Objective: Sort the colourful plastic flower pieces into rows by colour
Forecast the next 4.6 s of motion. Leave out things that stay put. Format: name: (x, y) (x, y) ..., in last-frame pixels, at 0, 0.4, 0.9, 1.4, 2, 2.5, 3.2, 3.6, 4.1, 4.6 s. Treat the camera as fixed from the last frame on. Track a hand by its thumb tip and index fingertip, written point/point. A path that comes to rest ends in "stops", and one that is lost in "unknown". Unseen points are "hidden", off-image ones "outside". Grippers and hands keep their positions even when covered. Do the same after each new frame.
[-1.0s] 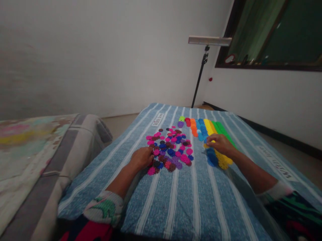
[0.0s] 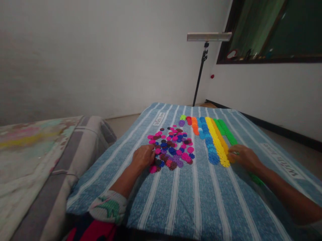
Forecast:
left hand: (154, 152)/(156, 151) (173, 168)/(173, 166) (156, 152)/(160, 152) (148, 149)/(152, 147) (152, 148)/(151, 148) (149, 147)/(150, 146) (147, 147)/(150, 143) (147, 149)/(150, 145) (145, 151)/(149, 148) (145, 151)/(150, 149)
right hand: (229, 154)/(226, 155) (188, 167)/(185, 167) (180, 159)/(179, 159) (177, 165)/(175, 165) (180, 167)/(174, 166) (181, 169)/(178, 169) stops

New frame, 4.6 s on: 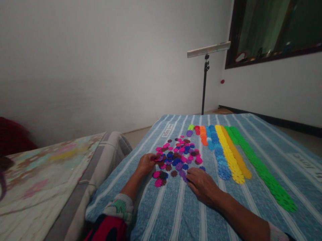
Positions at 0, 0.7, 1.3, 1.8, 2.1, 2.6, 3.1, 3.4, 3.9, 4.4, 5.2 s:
dark blue plastic flower piece: (202, 169) (202, 169) (202, 169) (202, 169) (202, 169) (202, 169) (202, 169) hidden hidden hidden (190, 176)
purple plastic flower piece: hidden hidden hidden hidden hidden (186, 180) (182, 187) stops
right hand: (189, 183)/(187, 184) (190, 183)/(187, 183) (190, 183)/(187, 184) (189, 183)/(187, 184) (189, 183)/(187, 183) (190, 185)/(187, 184) (184, 196)/(182, 191) (191, 177)/(188, 174) (187, 182)/(186, 172) (187, 183)/(186, 184) (191, 175)/(190, 164)

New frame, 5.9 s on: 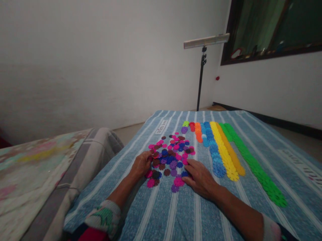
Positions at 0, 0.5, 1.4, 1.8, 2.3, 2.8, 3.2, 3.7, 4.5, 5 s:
right hand: (183, 179)/(184, 174) (181, 181)/(183, 174) (182, 181)/(184, 176) (182, 181)/(184, 176) (182, 181)/(184, 177) (182, 181)/(184, 177) (182, 183)/(184, 176) (183, 181)/(181, 171) (193, 187)/(189, 181) (192, 187)/(189, 181)

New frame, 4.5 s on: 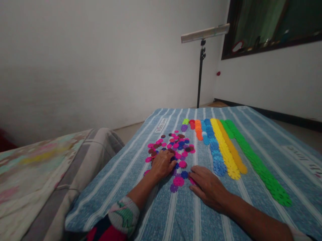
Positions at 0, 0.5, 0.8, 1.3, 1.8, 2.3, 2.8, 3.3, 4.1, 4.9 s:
left hand: (175, 161)/(175, 157) (169, 162)/(174, 158) (168, 162)/(173, 160) (166, 162)/(171, 160) (166, 159)/(169, 161) (166, 163)/(170, 160) (165, 163)/(168, 160) (165, 161)/(167, 160) (167, 162)/(169, 160) (172, 162)/(175, 156)

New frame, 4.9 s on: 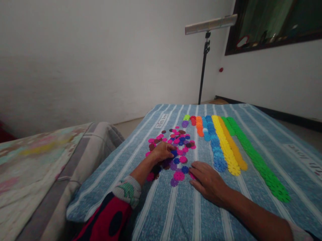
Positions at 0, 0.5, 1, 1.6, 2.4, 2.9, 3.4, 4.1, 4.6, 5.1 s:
dark blue plastic flower piece: (174, 153) (174, 151) (204, 138) (207, 138) stops
left hand: (172, 157)/(175, 151) (171, 155)/(171, 153) (202, 141)/(203, 139) (204, 140)/(206, 137) (202, 140)/(203, 135) (204, 141)/(202, 140) (205, 141)/(202, 141) (173, 146)/(175, 146) (174, 153)/(176, 151) (174, 154)/(175, 153)

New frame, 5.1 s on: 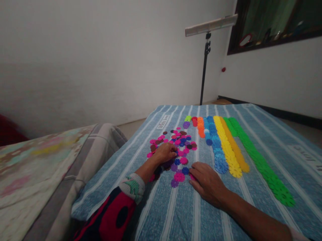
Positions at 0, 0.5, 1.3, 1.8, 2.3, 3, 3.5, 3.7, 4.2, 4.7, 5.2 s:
dark blue plastic flower piece: (178, 162) (178, 162) (178, 163) (178, 161) (177, 154) (208, 142) stops
dark blue plastic flower piece: (186, 171) (186, 171) (186, 171) (186, 171) (186, 171) (186, 171) (186, 171) (186, 171) (186, 171) (186, 171) (201, 153)
left hand: (175, 155)/(176, 154) (174, 156)/(173, 155) (177, 165)/(174, 163) (176, 163)/(173, 161) (176, 154)/(172, 154) (206, 143)/(204, 144) (202, 143)/(203, 141) (190, 146)/(192, 146) (156, 157)/(158, 160) (160, 170)/(162, 169) (158, 173)/(155, 176)
right hand: (191, 180)/(189, 177) (191, 180)/(189, 177) (191, 181)/(189, 177) (191, 181)/(190, 177) (190, 181)/(189, 177) (189, 180)/(190, 177) (189, 180)/(189, 177) (190, 180)/(189, 177) (189, 173)/(189, 173) (188, 173)/(188, 172) (205, 153)/(204, 155)

